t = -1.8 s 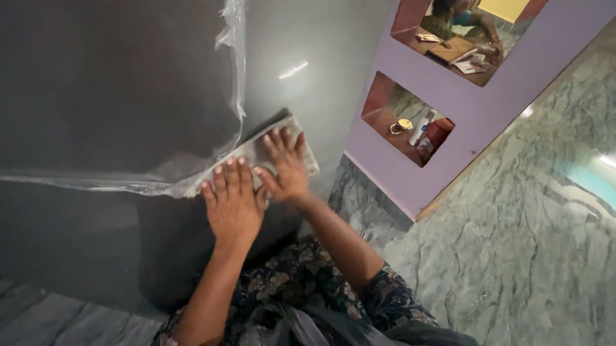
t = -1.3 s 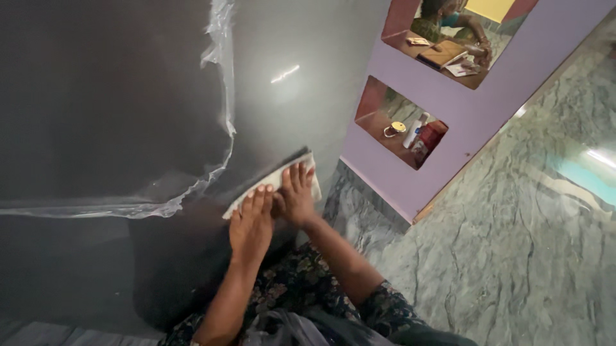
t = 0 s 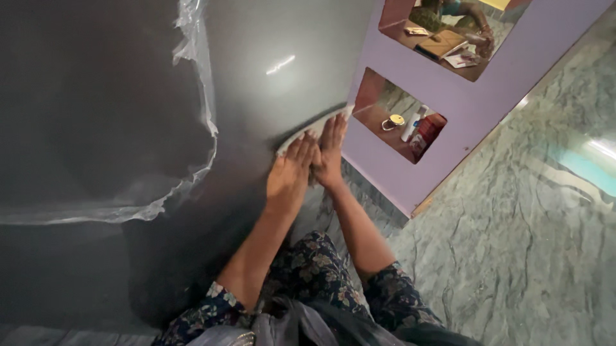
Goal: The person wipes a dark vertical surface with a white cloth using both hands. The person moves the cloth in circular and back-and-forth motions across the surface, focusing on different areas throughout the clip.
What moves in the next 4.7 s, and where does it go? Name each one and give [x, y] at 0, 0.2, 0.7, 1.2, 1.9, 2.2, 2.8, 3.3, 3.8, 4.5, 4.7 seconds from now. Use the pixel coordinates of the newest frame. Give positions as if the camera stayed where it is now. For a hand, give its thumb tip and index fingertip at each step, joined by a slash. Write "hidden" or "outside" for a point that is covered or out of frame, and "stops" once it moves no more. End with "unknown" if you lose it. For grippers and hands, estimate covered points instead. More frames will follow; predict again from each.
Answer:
white cloth: [316, 135] [312, 159] [252, 197] [228, 145] [211, 215] [172, 243] [97, 234] [135, 262] outside outside outside
left hand: [305, 167]/[312, 143] [299, 188]/[308, 165] [247, 226]/[241, 201] [237, 174]/[215, 149] [217, 234]/[202, 220] [174, 265]/[154, 250] [102, 247]/[74, 216] [127, 288]/[111, 264] outside outside outside
right hand: [313, 144]/[333, 115] [306, 165]/[324, 140] [249, 207]/[259, 179] [225, 154]/[230, 119] [206, 221]/[205, 200] [175, 255]/[168, 232] [118, 243]/[106, 213] [147, 271]/[143, 246] outside outside outside

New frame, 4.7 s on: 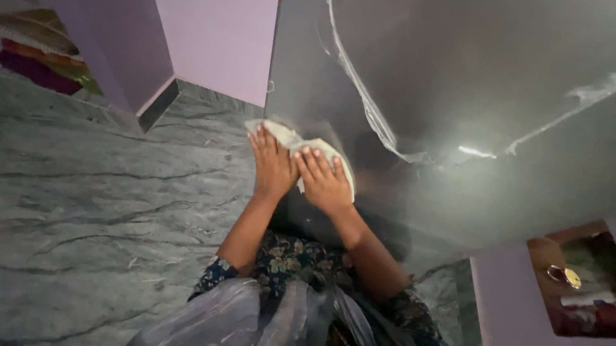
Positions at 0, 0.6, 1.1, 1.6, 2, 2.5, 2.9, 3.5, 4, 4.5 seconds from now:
white cloth: [301, 154] [377, 165] [385, 215] [393, 217] [468, 218] [431, 247] [462, 228] [466, 229] [469, 224] [573, 219]
left hand: [295, 153]/[282, 133] [378, 174]/[369, 146] [385, 217]/[383, 198] [385, 229]/[389, 211] [453, 228]/[468, 217] [405, 252]/[421, 242] [443, 236]/[454, 222] [443, 238]/[458, 225] [443, 243]/[454, 224] [524, 232]/[545, 211]
right hand: [309, 173]/[299, 152] [383, 182]/[395, 166] [386, 221]/[398, 209] [397, 222]/[419, 213] [468, 224]/[499, 218] [434, 248]/[458, 243] [467, 234]/[489, 230] [469, 233]/[493, 227] [466, 227]/[493, 219] [575, 215]/outside

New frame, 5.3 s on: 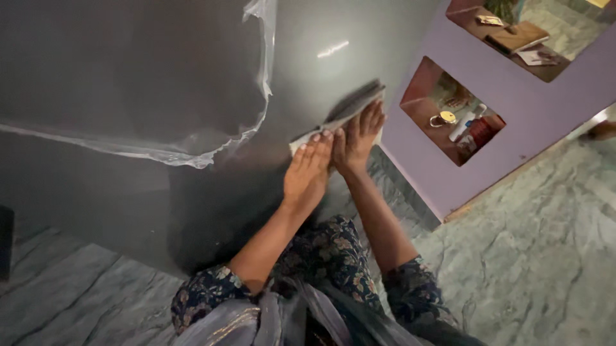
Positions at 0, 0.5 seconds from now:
white cloth: [338, 128] [341, 54]
left hand: [325, 163]/[327, 136] [331, 107]/[314, 64]
right hand: [339, 128]/[360, 103] [323, 40]/outside

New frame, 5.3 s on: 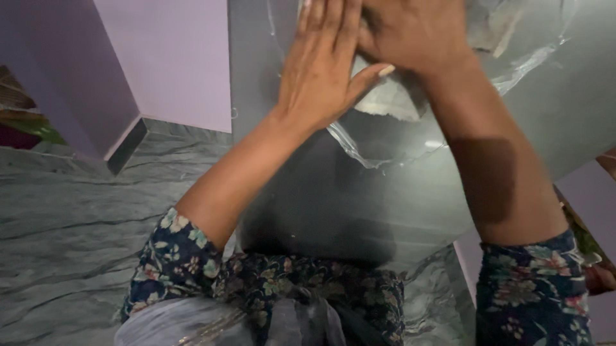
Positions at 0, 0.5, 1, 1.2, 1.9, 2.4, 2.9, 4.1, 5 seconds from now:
white cloth: [404, 48] [413, 73] [421, 97] [412, 106] [412, 70] [387, 105] [397, 125] [408, 216] [294, 128]

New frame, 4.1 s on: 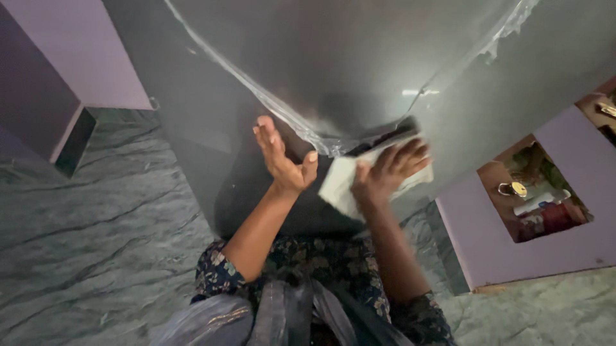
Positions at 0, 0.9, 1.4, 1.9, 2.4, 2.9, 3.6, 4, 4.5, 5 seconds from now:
white cloth: [373, 173] [250, 103] [287, 143] [269, 154] [213, 128] [226, 173] [240, 159] [225, 201] [189, 181] [198, 190]
left hand: [313, 151]/[273, 132] [261, 165]/[223, 130] [300, 174]/[265, 130] [282, 159]/[249, 126] [228, 137]/[206, 98] [229, 181]/[206, 159] [246, 164]/[224, 136] [232, 204]/[207, 185] [226, 180]/[191, 160] [230, 182]/[186, 173]
right hand: [358, 155]/[396, 144] [212, 110]/[216, 58] [266, 139]/[292, 113] [277, 174]/[279, 146] [217, 159]/[225, 127] [235, 194]/[237, 180] [246, 183]/[248, 153] [238, 216]/[234, 192] stops

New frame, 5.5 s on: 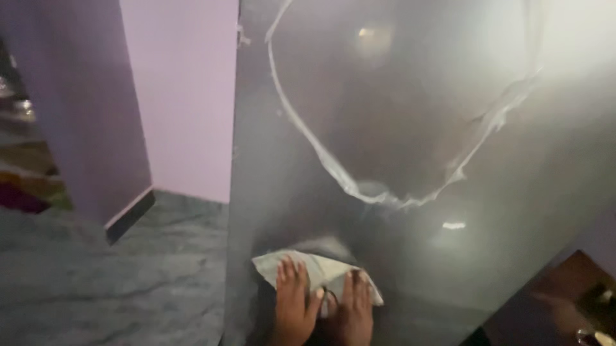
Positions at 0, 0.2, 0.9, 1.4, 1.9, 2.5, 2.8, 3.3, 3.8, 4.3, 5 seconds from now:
white cloth: [320, 275] [342, 263] [334, 284] [379, 280] [377, 297] [419, 280] [425, 282] [393, 279] [434, 289] [404, 283] [395, 273]
left hand: [321, 291]/[301, 264] [338, 278]/[326, 252] [331, 295]/[319, 273] [374, 289]/[368, 274] [366, 314]/[367, 296] [403, 299]/[399, 276] [404, 303]/[401, 283] [374, 282]/[372, 261] [412, 305]/[420, 284] [382, 304]/[389, 279] [378, 291]/[372, 270]
right hand: [330, 292]/[351, 273] [347, 278]/[376, 262] [338, 305]/[354, 281] [382, 292]/[425, 281] [372, 309]/[391, 289] [420, 288]/[465, 274] [419, 278]/[462, 272] [368, 275]/[377, 256] [422, 285]/[445, 274] [397, 285]/[418, 271] [383, 276]/[400, 268]

